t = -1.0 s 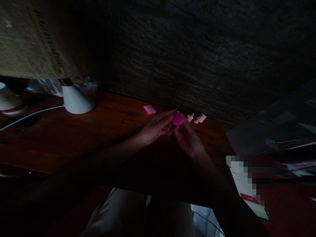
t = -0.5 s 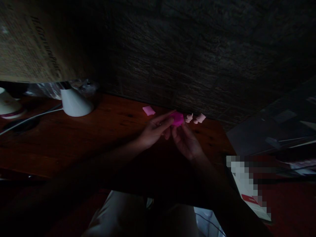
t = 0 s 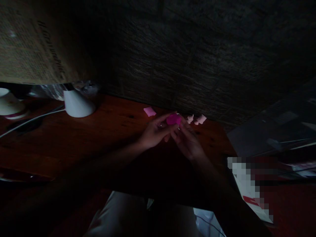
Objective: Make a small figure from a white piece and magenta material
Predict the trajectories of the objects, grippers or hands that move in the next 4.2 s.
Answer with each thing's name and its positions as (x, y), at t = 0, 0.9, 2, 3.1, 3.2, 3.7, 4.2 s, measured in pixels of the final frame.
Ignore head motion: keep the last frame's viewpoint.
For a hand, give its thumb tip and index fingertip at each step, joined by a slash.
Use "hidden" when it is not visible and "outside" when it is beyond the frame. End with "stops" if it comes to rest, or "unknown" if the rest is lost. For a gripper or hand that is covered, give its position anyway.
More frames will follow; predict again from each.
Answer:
magenta clay lump: (174, 120) (173, 124) (175, 129) (172, 127) (172, 126) (171, 126) (174, 132)
left hand: (179, 126)/(179, 114) (179, 134)/(177, 120) (177, 138)/(177, 125) (179, 134)/(178, 127) (180, 135)/(178, 129) (180, 135)/(177, 133) (176, 125)/(179, 130)
right hand: (179, 124)/(179, 118) (179, 124)/(179, 116) (175, 125)/(175, 123) (178, 125)/(175, 119) (176, 127)/(173, 120) (177, 130)/(174, 122) (175, 134)/(173, 123)

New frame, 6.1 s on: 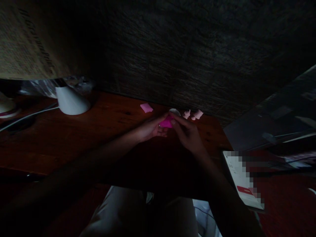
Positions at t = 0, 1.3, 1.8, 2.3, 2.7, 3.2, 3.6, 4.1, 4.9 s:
magenta clay lump: (167, 122) (168, 124) (170, 116) (169, 116) (169, 118) (169, 120) (168, 125) (166, 121) (167, 117)
left hand: (169, 113)/(170, 120) (171, 114)/(167, 129) (175, 123)/(172, 114) (174, 119)/(175, 110) (172, 116)/(174, 112) (171, 115)/(173, 116) (172, 117)/(177, 118) (168, 109)/(178, 116) (169, 113)/(173, 111)
right hand: (171, 122)/(166, 114) (172, 120)/(167, 119) (176, 114)/(172, 118) (173, 115)/(171, 120) (172, 115)/(170, 120) (173, 114)/(166, 121) (171, 118)/(166, 123) (169, 122)/(166, 124) (172, 121)/(167, 121)

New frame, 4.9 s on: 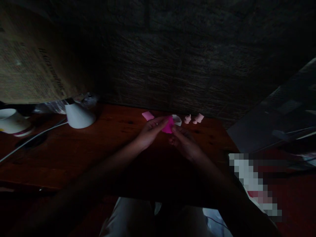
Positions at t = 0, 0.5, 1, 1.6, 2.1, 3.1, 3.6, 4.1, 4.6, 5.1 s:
magenta clay lump: (167, 124) (169, 126) (169, 124) (171, 124) (169, 123) (169, 125) (166, 131) (165, 131) (166, 128) (166, 128)
left hand: (168, 121)/(173, 118) (170, 126)/(175, 121) (168, 121)/(173, 120) (169, 122)/(170, 118) (170, 123)/(172, 118) (170, 122)/(173, 119) (167, 123)/(171, 123) (169, 125)/(174, 129) (172, 132)/(174, 131) (170, 129)/(174, 127)
right hand: (172, 128)/(168, 128) (172, 130)/(167, 130) (177, 128)/(170, 129) (172, 128)/(169, 125) (167, 131)/(167, 126) (163, 135)/(164, 129) (166, 138)/(164, 132) (167, 136)/(166, 133) (171, 133)/(169, 133) (173, 129)/(168, 132)

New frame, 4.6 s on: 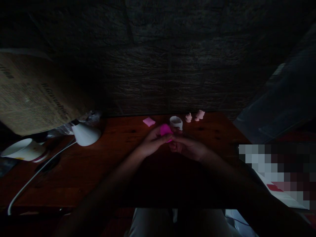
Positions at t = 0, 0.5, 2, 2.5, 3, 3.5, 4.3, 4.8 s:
magenta clay lump: (166, 132) (166, 132) (168, 132) (170, 128) (169, 131) (170, 133) (173, 141) (173, 145)
left hand: (172, 135)/(175, 134) (169, 132)/(173, 129) (168, 128)/(168, 126) (166, 124)/(168, 120) (165, 123)/(167, 123) (168, 125)/(170, 127) (177, 148)/(177, 143) (173, 148)/(173, 135)
right hand: (171, 137)/(170, 136) (172, 132)/(169, 135) (171, 127)/(165, 135) (173, 121)/(166, 133) (165, 139)/(166, 123) (165, 139)/(165, 126) (185, 116)/(181, 129) (170, 140)/(168, 137)

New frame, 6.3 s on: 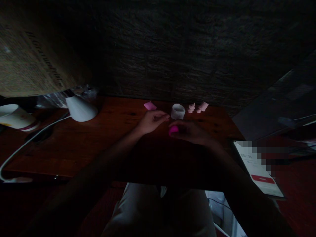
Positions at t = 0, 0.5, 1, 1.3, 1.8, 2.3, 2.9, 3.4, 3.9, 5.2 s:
magenta clay lump: (173, 130) (172, 129) (172, 129) (174, 129) (172, 134) (171, 133) (171, 134) (172, 134) (176, 130) (175, 123)
left hand: (170, 117)/(170, 120) (170, 119)/(170, 123) (167, 114)/(167, 120) (167, 114)/(166, 120) (167, 115)/(167, 121) (167, 114)/(167, 121) (167, 114)/(166, 121) (166, 114)/(166, 121) (167, 112)/(166, 120) (174, 114)/(174, 127)
right hand: (171, 134)/(168, 129) (167, 135)/(167, 131) (166, 133)/(167, 128) (165, 128)/(169, 129) (164, 128)/(168, 126) (165, 129)/(170, 121) (168, 127)/(172, 123) (168, 127)/(172, 122) (174, 124)/(174, 123) (175, 122)/(169, 117)

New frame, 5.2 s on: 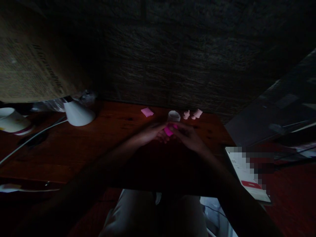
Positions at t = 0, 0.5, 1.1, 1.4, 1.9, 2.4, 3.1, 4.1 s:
magenta clay lump: (170, 130) (170, 128) (170, 132) (169, 132) (168, 126) (169, 127) (166, 139) (169, 134)
left hand: (169, 121)/(170, 133) (168, 117)/(170, 131) (176, 139)/(177, 132) (175, 140)/(174, 134) (174, 132)/(173, 124) (174, 135)/(174, 129) (168, 146)/(163, 142) (171, 140)/(170, 133)
right hand: (170, 129)/(164, 124) (170, 133)/(166, 123) (173, 131)/(167, 128) (172, 132)/(168, 130) (170, 127)/(169, 123) (171, 129)/(168, 125) (166, 138)/(163, 135) (170, 136)/(166, 129)

